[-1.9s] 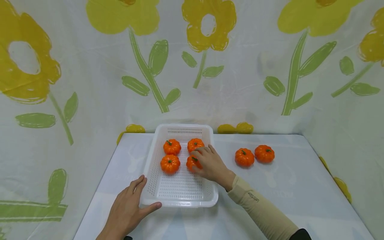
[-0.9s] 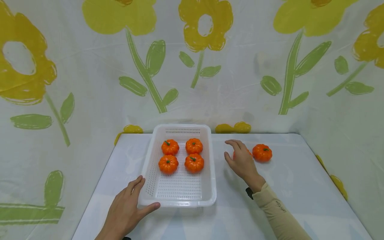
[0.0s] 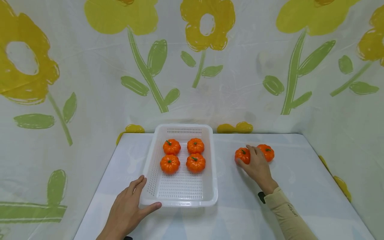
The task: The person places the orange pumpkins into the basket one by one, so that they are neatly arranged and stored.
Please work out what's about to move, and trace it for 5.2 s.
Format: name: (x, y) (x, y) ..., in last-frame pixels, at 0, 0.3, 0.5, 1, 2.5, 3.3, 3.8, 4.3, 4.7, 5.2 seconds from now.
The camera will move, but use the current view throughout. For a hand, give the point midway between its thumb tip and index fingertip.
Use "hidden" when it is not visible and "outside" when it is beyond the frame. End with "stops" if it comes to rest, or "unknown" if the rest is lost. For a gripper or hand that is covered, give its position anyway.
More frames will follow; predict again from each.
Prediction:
small orange pumpkin: (243, 156) (243, 156) (243, 156) (243, 156) (230, 147) (206, 148) (185, 162) (168, 176) (160, 181) (158, 184)
right hand: (241, 154) (242, 154) (241, 155) (241, 155) (228, 146) (203, 148) (180, 164) (162, 177) (155, 182) (154, 185)

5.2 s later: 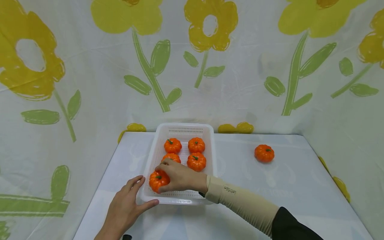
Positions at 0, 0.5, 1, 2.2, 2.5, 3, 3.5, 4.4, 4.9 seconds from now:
small orange pumpkin: (160, 181) (165, 186) stops
right hand: (155, 182) (159, 188) (159, 188) (167, 176) (180, 164) (208, 152) (239, 144) (264, 147) (265, 149)

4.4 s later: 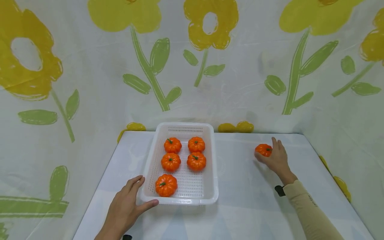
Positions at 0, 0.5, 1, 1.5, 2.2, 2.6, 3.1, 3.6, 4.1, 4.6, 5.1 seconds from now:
small orange pumpkin: (264, 152) (264, 152) (264, 152) (263, 151) (251, 141) (241, 140) (227, 146) (214, 160) (205, 167) (204, 175) (201, 180)
right hand: (264, 146) (265, 149) (264, 150) (263, 148) (249, 139) (239, 139) (224, 146) (210, 162) (201, 168) (199, 176) (196, 182)

